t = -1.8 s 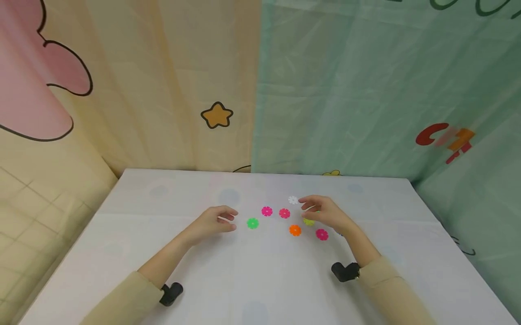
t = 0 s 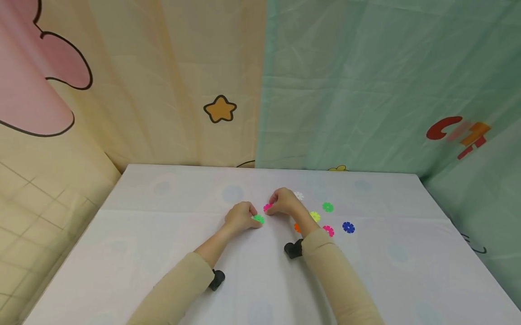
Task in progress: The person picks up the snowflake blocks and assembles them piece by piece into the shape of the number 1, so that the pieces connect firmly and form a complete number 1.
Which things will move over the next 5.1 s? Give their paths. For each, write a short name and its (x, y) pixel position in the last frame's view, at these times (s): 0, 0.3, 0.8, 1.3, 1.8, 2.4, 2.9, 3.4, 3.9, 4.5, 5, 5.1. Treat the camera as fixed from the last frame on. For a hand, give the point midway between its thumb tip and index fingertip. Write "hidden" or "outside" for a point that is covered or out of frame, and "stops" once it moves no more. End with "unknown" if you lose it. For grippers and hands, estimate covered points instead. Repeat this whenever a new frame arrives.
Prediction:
green snowflake block: (259, 219) (259, 219) (260, 220) (264, 224) (267, 229) (271, 235) (273, 237) (273, 239) (269, 237) (269, 234) (267, 238) (267, 239)
magenta snowflake block: (268, 208) (267, 208) (268, 208) (273, 211) (277, 216) (281, 225) (281, 225) (281, 229) (278, 227) (276, 222) (275, 227) (275, 229)
left hand: (256, 223) (257, 222) (258, 221) (261, 226) (265, 231) (268, 236) (272, 238) (272, 238) (269, 237) (268, 233) (266, 237) (269, 238)
right hand: (268, 210) (266, 209) (266, 208) (271, 211) (274, 218) (278, 225) (278, 225) (279, 228) (277, 229) (276, 223) (274, 230) (275, 230)

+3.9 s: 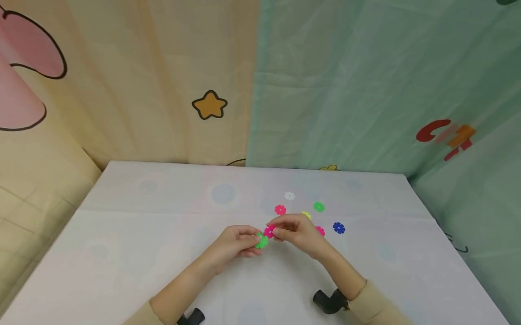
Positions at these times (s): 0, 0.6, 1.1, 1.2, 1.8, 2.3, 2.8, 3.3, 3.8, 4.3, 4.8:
green snowflake block: (261, 241) (261, 238) (259, 243) (260, 244) (264, 248) (261, 256) stops
magenta snowflake block: (270, 231) (269, 227) (267, 232) (268, 233) (271, 237) (270, 247) (271, 248) (268, 248) (266, 246) (264, 245) (262, 243)
left hand: (260, 240) (260, 237) (258, 241) (260, 242) (264, 246) (262, 254) (263, 259) (263, 255) (265, 251) (264, 249) (261, 248)
right hand: (269, 232) (268, 227) (266, 234) (267, 234) (270, 239) (270, 249) (272, 250) (267, 248) (263, 245) (261, 242) (270, 231)

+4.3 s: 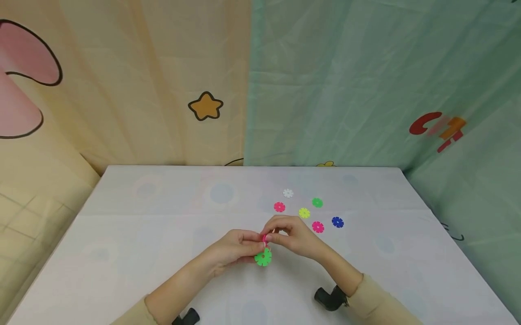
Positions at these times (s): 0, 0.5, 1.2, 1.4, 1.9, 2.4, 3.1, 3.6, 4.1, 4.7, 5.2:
green snowflake block: (263, 257) (261, 256) (258, 255) (257, 255) (257, 252) (255, 248) (256, 248) (253, 241) stops
magenta snowflake block: (265, 241) (263, 240) (261, 240) (260, 239) (260, 237) (257, 233) (259, 232) (256, 226) stops
pink snowflake block: (279, 207) (279, 207) (279, 207) (279, 207) (279, 207) (278, 207) (277, 208) (276, 208) (273, 209) (269, 207) (264, 212)
left hand: (265, 245) (262, 244) (261, 242) (261, 241) (260, 237) (257, 234) (259, 233) (256, 228) stops
right hand: (262, 239) (270, 227) (285, 210) (285, 206) (279, 205) (278, 208) (278, 210) (277, 207) (270, 206) (266, 204) (262, 210)

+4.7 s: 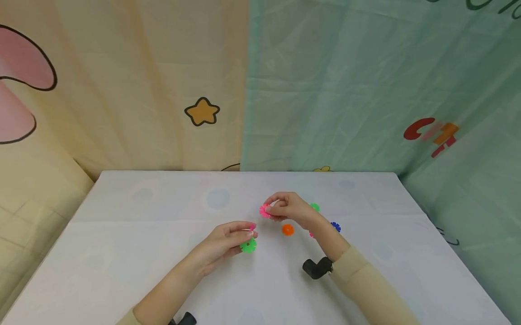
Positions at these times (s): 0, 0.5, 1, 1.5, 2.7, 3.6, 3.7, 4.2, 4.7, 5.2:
green snowflake block: (248, 246) (248, 244) (248, 245) (247, 246) (249, 245) (254, 247) (254, 247) (253, 251) stops
magenta snowflake block: (252, 228) (253, 227) (254, 228) (255, 230) hidden hidden hidden hidden (260, 241) (260, 239)
pink snowflake block: (266, 211) (261, 217) (260, 219) (260, 221) (259, 224) (262, 224) (263, 224) (264, 229) stops
left hand: (252, 232) (251, 230) (252, 231) (254, 233) (255, 233) (260, 233) (260, 233) (261, 238) stops
right hand: (263, 209) (259, 215) (258, 216) (256, 220) (255, 223) (258, 223) stops

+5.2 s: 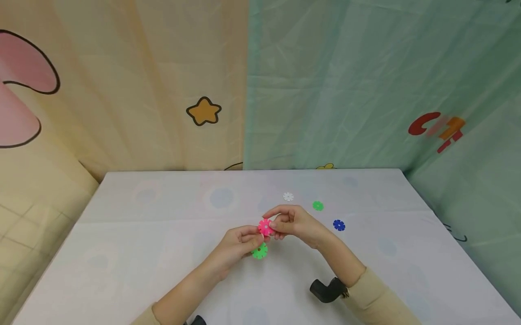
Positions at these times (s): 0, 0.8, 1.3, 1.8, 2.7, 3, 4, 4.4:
green snowflake block: (260, 251) (262, 254) (256, 254) (253, 254) (246, 254) (243, 254) (246, 253) (247, 254)
magenta snowflake block: (264, 238) (265, 241) (260, 242) (257, 242) stops
pink snowflake block: (266, 227) (267, 231) (264, 232) (259, 230) (255, 231) (254, 232) (256, 230) (258, 230)
left hand: (264, 237) (265, 233) (261, 232) (258, 231) stops
right hand: (265, 224) (266, 227) (271, 225) (292, 217) (339, 212) (344, 218) (339, 227) (340, 228)

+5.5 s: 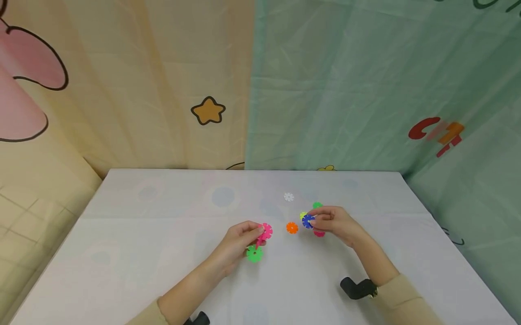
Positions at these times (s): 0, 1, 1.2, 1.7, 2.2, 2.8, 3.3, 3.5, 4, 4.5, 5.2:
green snowflake block: (254, 254) (259, 255) (258, 256) (255, 257) (251, 261) (246, 261) (244, 260) (245, 261) (252, 261) (256, 265) (257, 269)
magenta snowflake block: (260, 242) (264, 243) (264, 243) (260, 245) (257, 248) (252, 248) (251, 249) (252, 249) (257, 247) (260, 251) (260, 255)
pink snowflake block: (265, 231) (270, 233) (270, 233) (267, 236) (263, 239) (259, 240) (259, 240) (261, 241) (263, 237) (265, 240) (265, 244)
blue snowflake block: (309, 221) (278, 220) (277, 220) (272, 223) (266, 225) (261, 227) (262, 227) (264, 229) (264, 222) (266, 227) (267, 229)
right hand: (308, 220) (278, 219) (277, 219) (270, 223) (264, 226) (261, 228) (261, 227) (264, 227) (262, 222) (263, 225) (263, 228)

